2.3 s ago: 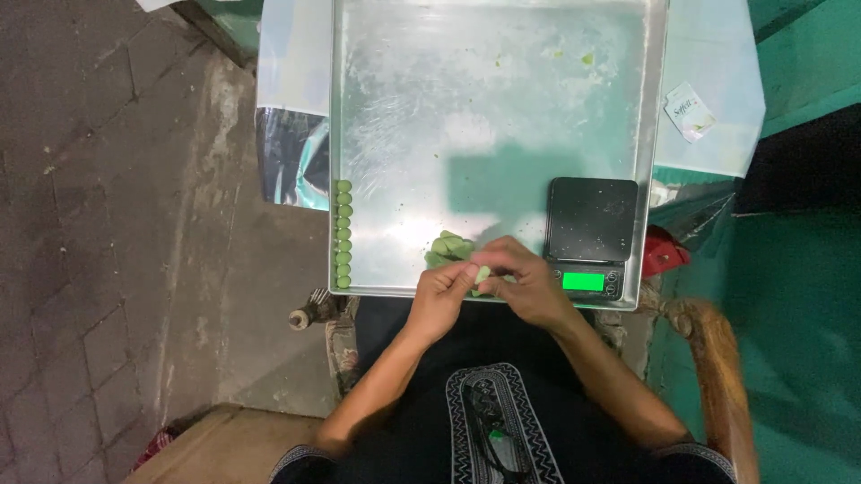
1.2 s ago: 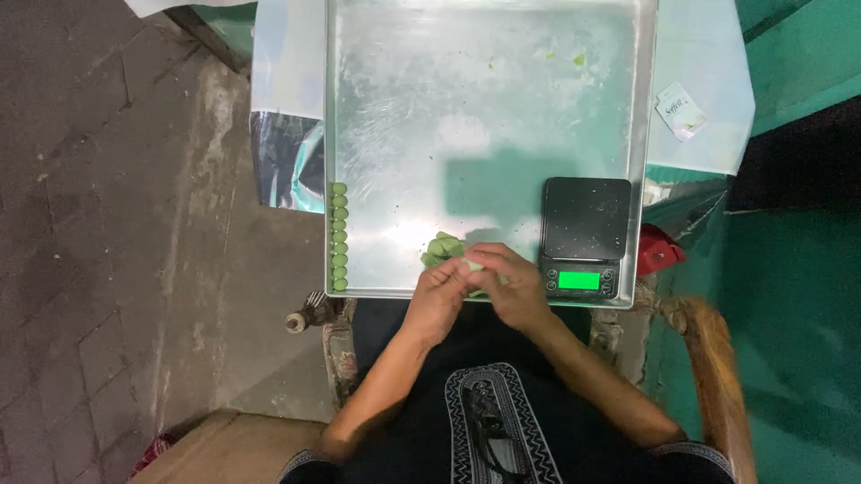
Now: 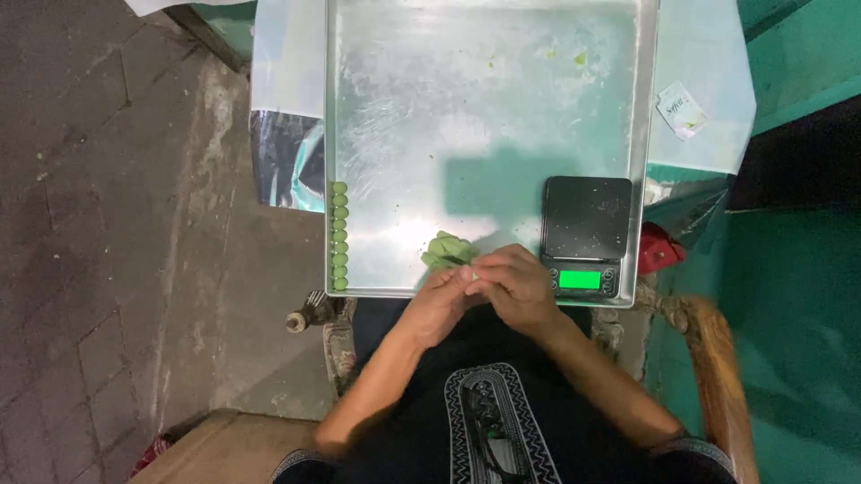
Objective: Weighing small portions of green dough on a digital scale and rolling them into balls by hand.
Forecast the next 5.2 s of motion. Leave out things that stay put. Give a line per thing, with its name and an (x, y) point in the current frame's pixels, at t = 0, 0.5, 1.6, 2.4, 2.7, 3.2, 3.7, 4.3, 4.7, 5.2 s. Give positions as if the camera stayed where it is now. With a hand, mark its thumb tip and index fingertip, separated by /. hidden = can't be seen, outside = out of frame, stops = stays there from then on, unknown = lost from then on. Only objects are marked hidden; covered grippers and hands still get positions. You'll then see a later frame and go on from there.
small green dough ball: (472, 273) (472, 271) hidden hidden hidden hidden hidden (492, 292) hidden hidden
left hand: (472, 260)/(492, 277) (472, 267)/(493, 270) (488, 274)/(477, 232) (514, 327)/(511, 202) (518, 345)/(519, 217) (523, 322)/(523, 212) (515, 278)/(501, 199) (475, 305)/(491, 208) (526, 339)/(522, 218) (542, 357)/(539, 233)
right hand: (468, 284)/(470, 269) (472, 273)/(467, 263) (468, 246)/(462, 199) (485, 266)/(485, 217) (528, 233)/(493, 204) (508, 240)/(476, 212) (521, 258)/(479, 240) (531, 228)/(490, 196) (545, 224)/(493, 193) (529, 247)/(480, 209)

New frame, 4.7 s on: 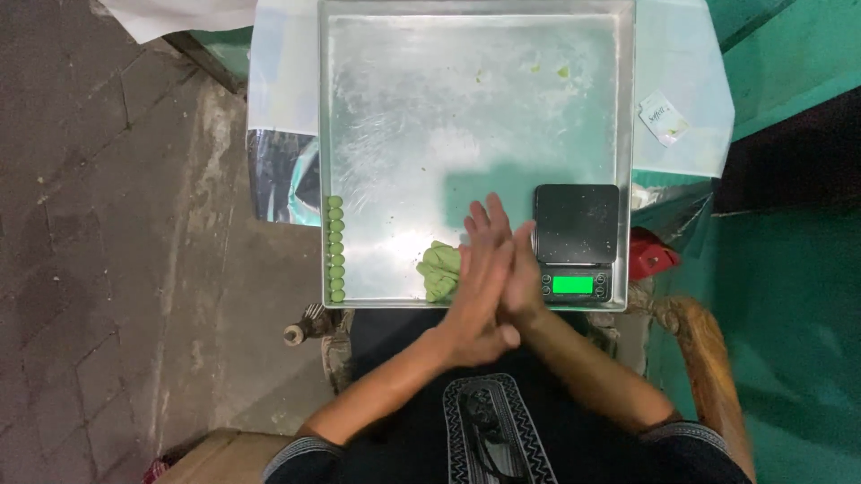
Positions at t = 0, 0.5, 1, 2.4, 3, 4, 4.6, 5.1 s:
left hand: (518, 344)/(511, 227) (536, 362)/(529, 241) (524, 312)/(500, 228) (524, 350)/(516, 252) (541, 359)/(543, 268) (526, 333)/(512, 233) (476, 288)/(484, 234) (434, 255)/(477, 232)
right hand: (534, 233)/(485, 204) (520, 256)/(473, 221) (503, 230)/(441, 233) (536, 249)/(475, 220) (499, 252)/(460, 227) (506, 261)/(450, 246) (490, 293)/(475, 239) (453, 303)/(464, 222)

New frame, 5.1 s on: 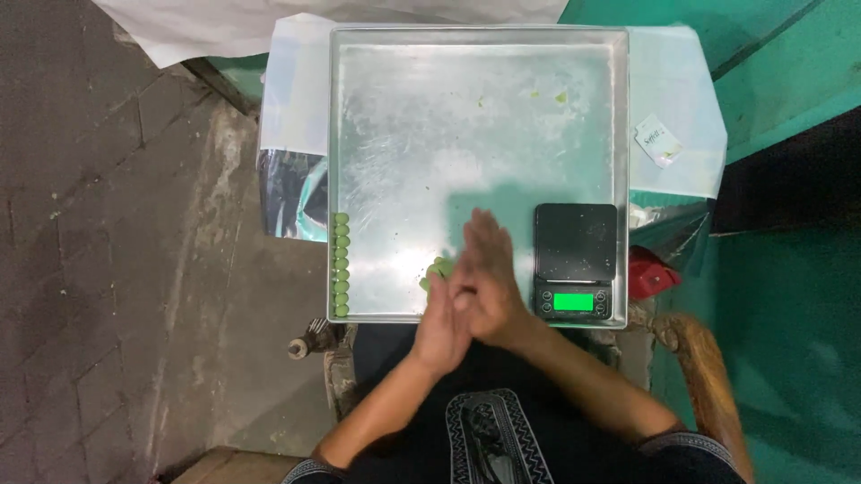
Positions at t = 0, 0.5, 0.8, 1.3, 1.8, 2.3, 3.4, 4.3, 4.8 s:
left hand: (435, 265)/(478, 243) (436, 266)/(459, 232) (454, 292)/(467, 239) (499, 330)/(490, 232) (536, 346)/(528, 236) (532, 328)/(521, 246) (542, 392)/(548, 291) (534, 360)/(536, 262) (459, 270)/(473, 232)
right hand: (453, 312)/(465, 233) (457, 325)/(460, 245) (481, 282)/(486, 209) (512, 243)/(475, 223) (520, 248)/(462, 239) (522, 248)/(450, 254) (500, 229)/(434, 238) (528, 237)/(460, 233) (452, 288)/(460, 217)

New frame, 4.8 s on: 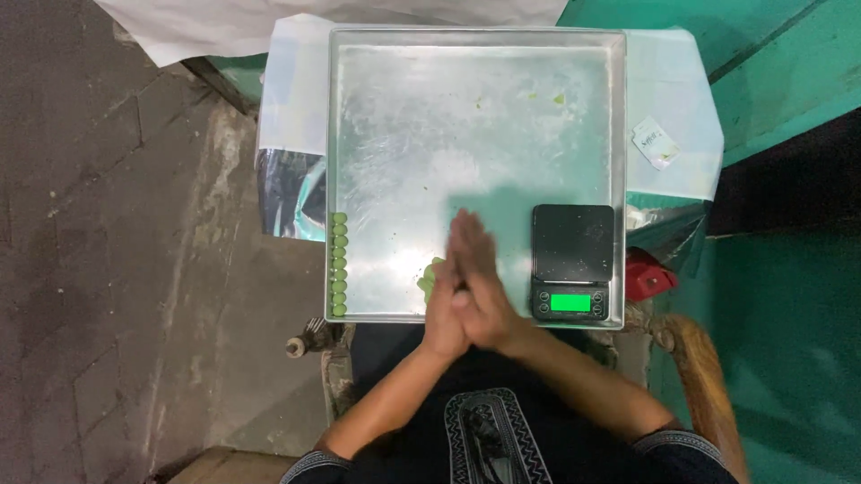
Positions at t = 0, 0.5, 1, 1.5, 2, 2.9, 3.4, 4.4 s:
small green dough ball: hidden hidden hidden hidden hidden (450, 280) (441, 253) (356, 198)
left hand: (461, 272)/(476, 234) (417, 247)/(490, 239) (431, 258)/(450, 223) (473, 292)/(456, 227) (504, 322)/(499, 236) (427, 252)/(459, 256) (426, 268)/(436, 253) (443, 285)/(445, 276)
right hand: (454, 290)/(462, 219) (443, 291)/(464, 212) (454, 294)/(461, 232) (469, 306)/(464, 241) (512, 266)/(459, 253) (463, 301)/(461, 252) (447, 262)/(440, 246) (366, 205)/(359, 192)

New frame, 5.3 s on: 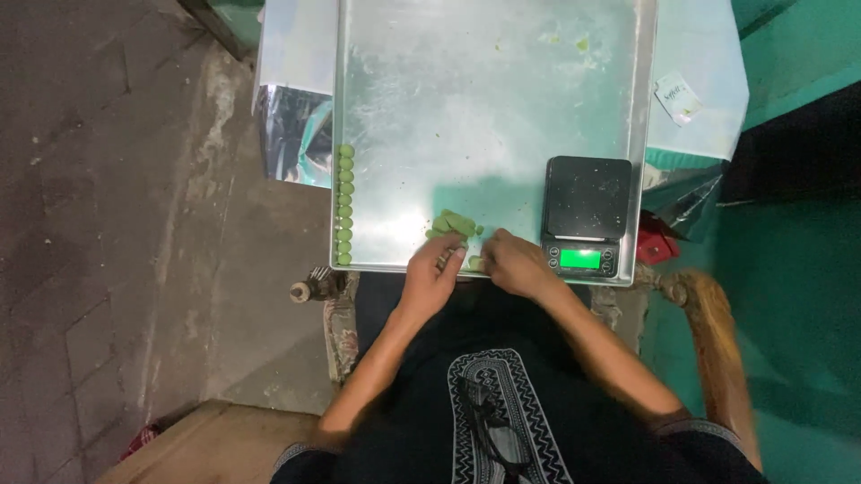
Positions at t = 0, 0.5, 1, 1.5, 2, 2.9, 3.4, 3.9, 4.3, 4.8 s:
small green dough piece: hidden (482, 242) (516, 227) (584, 178) (584, 178) (584, 178) (584, 178) (584, 178) (580, 178) (499, 237)
left hand: (463, 246)/(460, 236) (485, 252)/(485, 237) (481, 244)/(482, 231) (464, 233)/(463, 222) (466, 230)/(468, 221) (450, 234)/(453, 230) (478, 249)/(480, 233) (481, 254)/(484, 239) (472, 249)/(472, 238) (501, 250)/(500, 231)
right hand: (488, 263)/(486, 257) (483, 252)/(480, 251) (519, 232)/(519, 222) (597, 210)/(602, 196) (500, 248)/(499, 236) (497, 260)/(498, 249) (492, 260)/(492, 254) (499, 258)/(495, 248) (584, 189)/(596, 176) (505, 251)/(500, 247)

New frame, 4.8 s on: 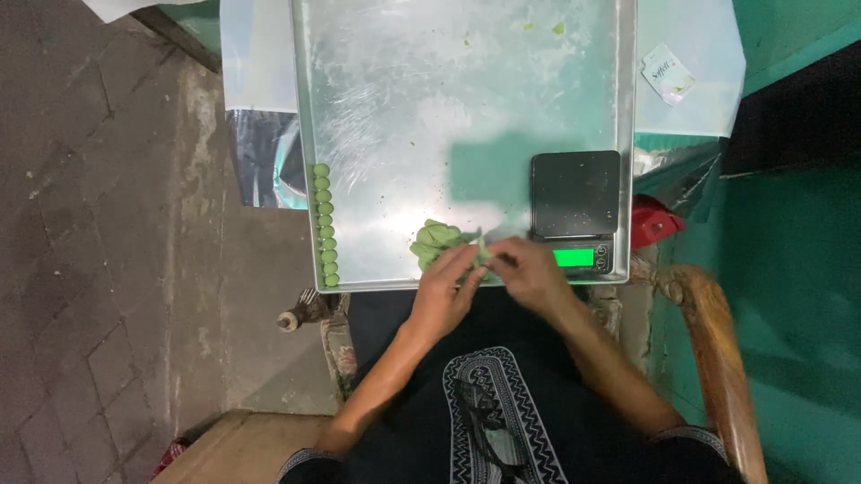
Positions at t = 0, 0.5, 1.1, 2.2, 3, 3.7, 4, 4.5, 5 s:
small green dough piece: (483, 250) (470, 282) (431, 250) (478, 250) (474, 269) (478, 273) (477, 286) (480, 288) (468, 282)
left hand: (485, 265)/(483, 244) (464, 287)/(464, 276) (435, 245)/(431, 237) (473, 251)/(469, 237) (469, 263)/(470, 250) (468, 259)/(481, 261) (466, 260)/(483, 263) (470, 272)/(485, 261) (461, 263)/(473, 268)
right hand: (492, 260)/(487, 256) (466, 290)/(470, 268) (436, 260)/(432, 247) (478, 263)/(474, 241) (478, 278)/(473, 273) (477, 275)/(475, 277) (473, 295)/(477, 279) (476, 304)/(473, 286) (474, 290)/(470, 283)

